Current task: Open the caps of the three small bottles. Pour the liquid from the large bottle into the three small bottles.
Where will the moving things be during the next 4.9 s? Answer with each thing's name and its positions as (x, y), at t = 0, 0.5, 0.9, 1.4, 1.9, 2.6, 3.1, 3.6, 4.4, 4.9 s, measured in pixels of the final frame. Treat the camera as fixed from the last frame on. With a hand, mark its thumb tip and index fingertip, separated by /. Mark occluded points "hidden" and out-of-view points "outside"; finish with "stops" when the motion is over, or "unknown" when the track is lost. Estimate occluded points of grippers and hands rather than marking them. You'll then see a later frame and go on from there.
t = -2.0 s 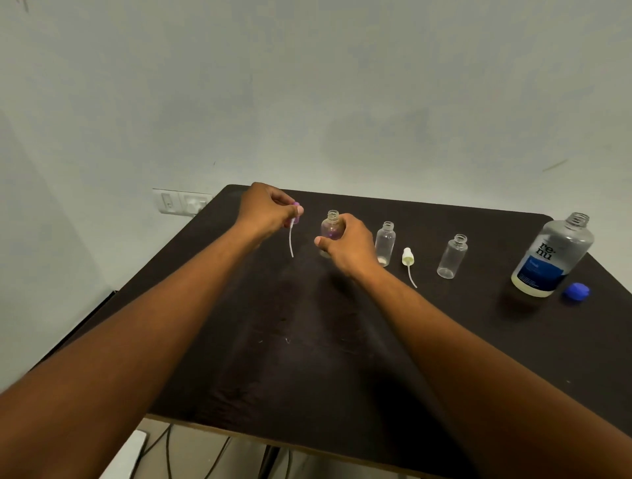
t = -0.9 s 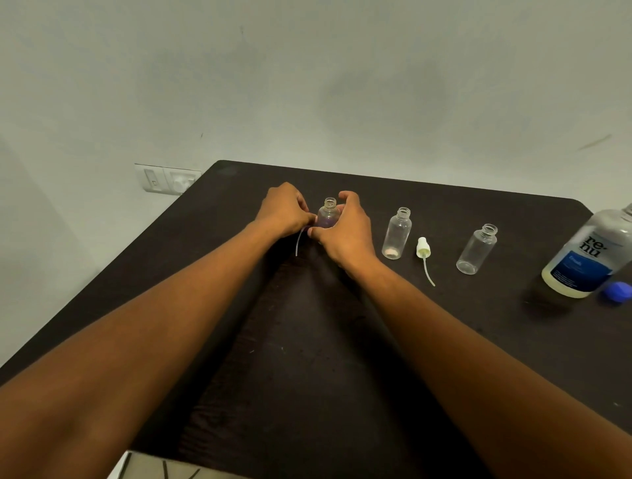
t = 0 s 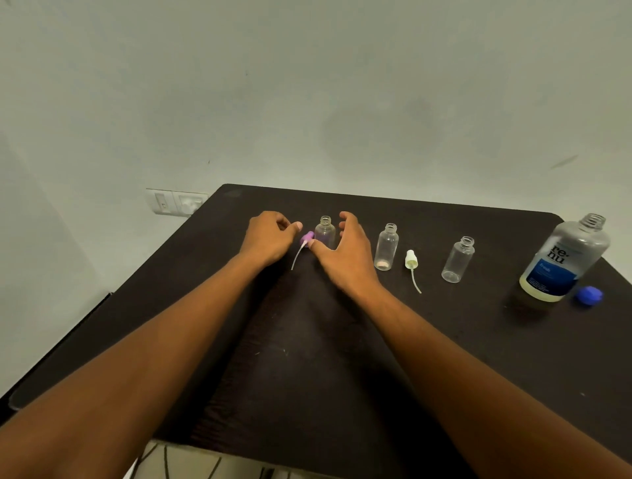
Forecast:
small slim clear bottle: (458, 260) (458, 260) (458, 260) (458, 260) (458, 260) (458, 260) (463, 260) (469, 271) (492, 273) (507, 267)
large clear bottle with blue label: (563, 259) (563, 259) (563, 259) (563, 259) (563, 259) (557, 259) (556, 258) (554, 267) (588, 264) (607, 248)
left hand: (298, 223)/(290, 228) (311, 238)/(299, 220) (408, 279)/(401, 236) (482, 286)/(481, 235) (503, 268)/(495, 219) (494, 247)/(451, 211) (481, 258)/(479, 248) (497, 265)/(477, 268) (521, 269)/(504, 255) (529, 253)/(521, 249)
right hand: (312, 238)/(343, 211) (344, 270)/(379, 228) (426, 297)/(462, 243) (505, 288)/(548, 233) (548, 257)/outside (532, 251)/(557, 234) (534, 252)/(554, 236) (528, 261)/(550, 238) (552, 287)/(562, 242) (564, 287)/(587, 246)

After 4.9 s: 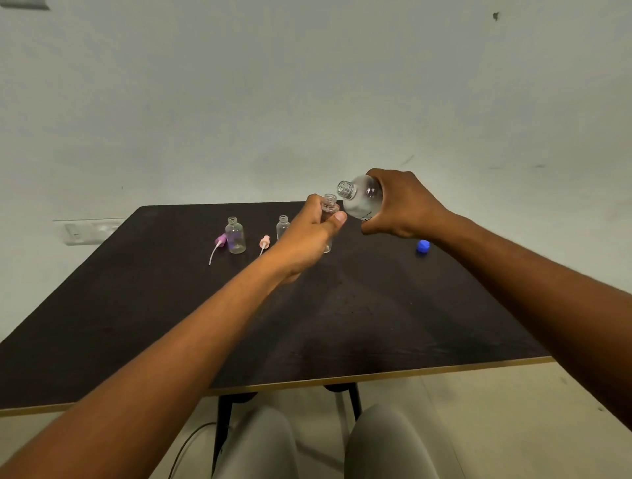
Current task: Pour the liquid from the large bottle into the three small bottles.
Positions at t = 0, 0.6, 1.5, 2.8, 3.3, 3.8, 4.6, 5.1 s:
small slim clear bottle: (328, 220) (328, 219) (328, 218) (326, 216) (328, 215) (333, 222) (330, 235) (330, 236)
large clear bottle with blue label: (380, 202) (380, 195) (381, 187) (380, 182) (380, 183) (375, 210) (373, 220) (373, 213)
left hand: (340, 211)/(338, 210) (341, 208)/(335, 212) (341, 209)/(335, 207) (340, 207)/(332, 204) (341, 205)/(333, 203) (342, 225)/(334, 216) (338, 241)/(328, 229) (338, 236)/(324, 214)
right hand: (365, 229)/(370, 203) (370, 224)/(370, 194) (375, 210)/(371, 179) (373, 206)/(370, 173) (375, 208)/(372, 178) (358, 225)/(364, 201) (354, 225)/(360, 208) (351, 217)/(360, 195)

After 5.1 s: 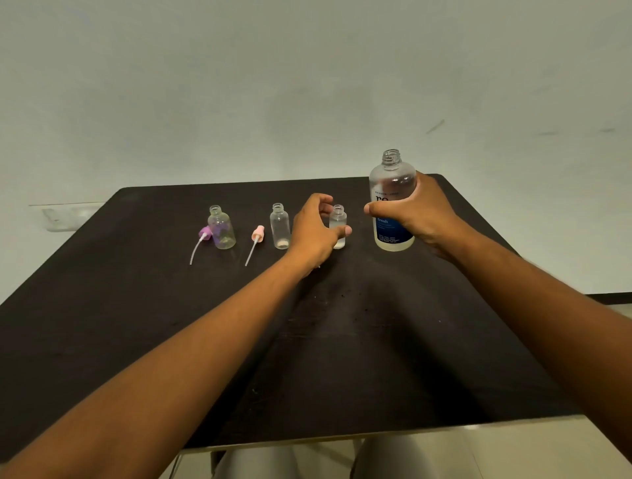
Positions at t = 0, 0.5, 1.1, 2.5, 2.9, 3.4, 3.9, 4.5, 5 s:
small slim clear bottle: (280, 227) (280, 227) (281, 225) (312, 216) (316, 217) stops
large clear bottle with blue label: (393, 202) (347, 206) (327, 206) (396, 191) (396, 190) (395, 187) (396, 174) (401, 164) (400, 159)
left hand: (347, 230)/(330, 201) (287, 230)/(264, 200) (295, 224)/(279, 209) (323, 216)/(323, 204) (329, 218)/(328, 208) (332, 224)/(331, 214) (332, 223)/(327, 214) (332, 219)/(327, 202) (331, 217)/(324, 199)
right hand: (364, 208)/(376, 178) (316, 214)/(329, 184) (301, 212)/(312, 185) (368, 230)/(379, 187) (379, 231)/(382, 187) (385, 226)/(383, 183) (387, 210)/(382, 165) (390, 198)/(383, 153) (389, 196)/(380, 148)

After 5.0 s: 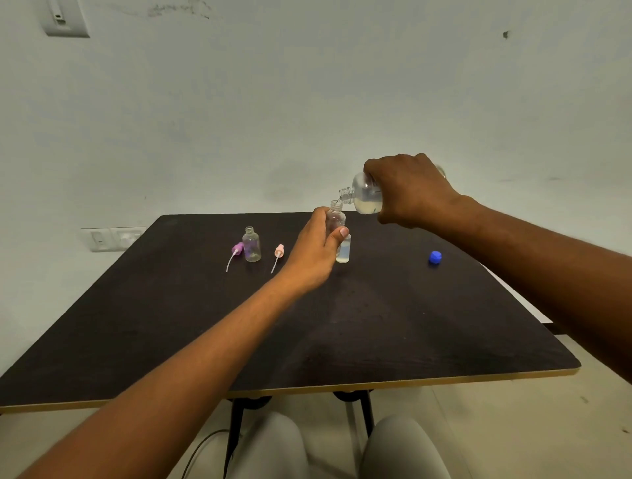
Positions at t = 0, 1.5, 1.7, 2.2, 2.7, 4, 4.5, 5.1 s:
small wide purple-tinted bottle: (251, 245) (251, 245) (251, 245) (251, 245) (251, 245) (251, 245) (251, 244) (269, 240)
small slim clear bottle: (335, 226) (332, 224) (332, 224) (326, 223) (309, 232) (299, 245) stops
large clear bottle with blue label: (388, 191) (385, 185) (385, 188) (372, 203) (366, 222) (311, 230) (290, 234) (325, 240)
left hand: (345, 226)/(339, 216) (344, 223)/(334, 209) (343, 225)/(334, 213) (334, 224)/(331, 216) (316, 237)/(310, 228) (260, 244)/(247, 225) (261, 243)/(244, 228) (276, 241)/(267, 221)
right hand: (382, 214)/(376, 184) (382, 205)/(372, 177) (380, 210)/(373, 182) (365, 226)/(365, 202) (345, 229)/(352, 208) (289, 234)/(298, 214) (270, 241)/(280, 218) (302, 248)/(307, 222)

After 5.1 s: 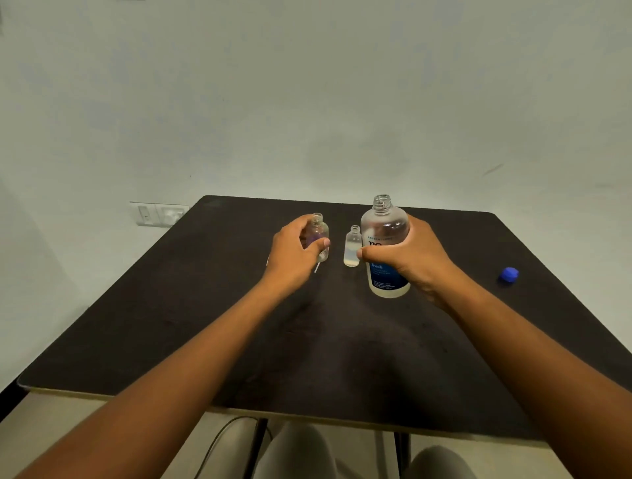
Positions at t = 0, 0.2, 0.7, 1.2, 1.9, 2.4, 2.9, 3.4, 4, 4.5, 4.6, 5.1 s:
small wide purple-tinted bottle: (317, 238) (344, 241) (386, 250) (390, 248) (388, 247) (388, 248) (387, 246) (386, 245) (383, 243) (380, 240) (380, 239) (375, 240)
large clear bottle with blue label: (386, 248) (418, 250) (455, 243) (464, 227) (465, 214) (470, 205) (469, 200) (467, 196) (463, 191) (460, 186) (459, 186) (451, 188)
left hand: (326, 240)/(317, 215) (353, 246)/(347, 216) (402, 261)/(390, 224) (407, 258)/(393, 221) (405, 256)/(388, 219) (405, 256)/(388, 220) (404, 254)/(387, 218) (402, 252)/(383, 218) (398, 247)/(377, 212) (396, 245)/(375, 210) (395, 245)/(375, 210) (388, 247)/(369, 213)
right hand: (359, 255)/(366, 224) (389, 259)/(397, 227) (433, 269)/(432, 229) (446, 257)/(446, 220) (452, 239)/(447, 200) (453, 232)/(445, 193) (453, 226)/(441, 188) (453, 223)/(440, 187) (450, 218)/(435, 180) (451, 210)/(434, 176) (452, 210)/(434, 176) (443, 210)/(426, 177)

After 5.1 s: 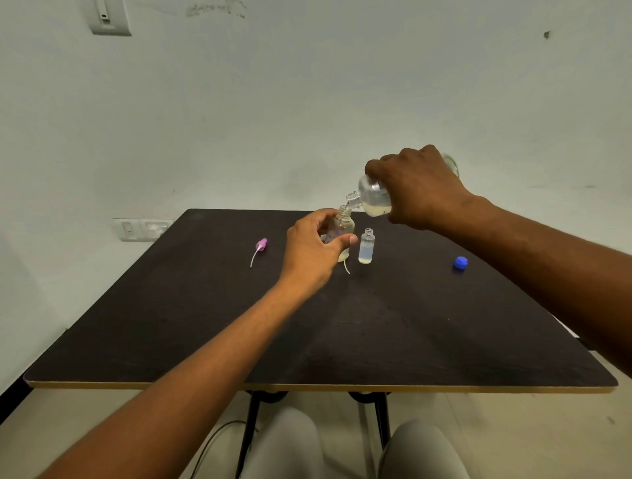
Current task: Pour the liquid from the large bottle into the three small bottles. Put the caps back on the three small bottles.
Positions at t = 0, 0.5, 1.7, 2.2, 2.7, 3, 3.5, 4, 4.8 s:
small wide purple-tinted bottle: (341, 233) (331, 231) (278, 245) stops
large clear bottle with blue label: (397, 188) (377, 208) (348, 233) (370, 235) (436, 238) (456, 232) (445, 230) (438, 235) (445, 227)
left hand: (352, 238)/(335, 212) (342, 234)/(328, 210) (282, 248)/(276, 231) (284, 241)/(267, 219) (329, 227)/(313, 202) (367, 219)/(353, 193) (385, 223)/(374, 201) (387, 229)/(375, 205) (355, 238)/(341, 204)
right hand: (392, 206)/(377, 180) (370, 231)/(367, 205) (329, 240)/(341, 216) (350, 234)/(367, 214) (415, 238)/(428, 215) (434, 231)/(450, 213) (424, 227)/(443, 214) (419, 234)/(439, 219) (379, 232)/(405, 193)

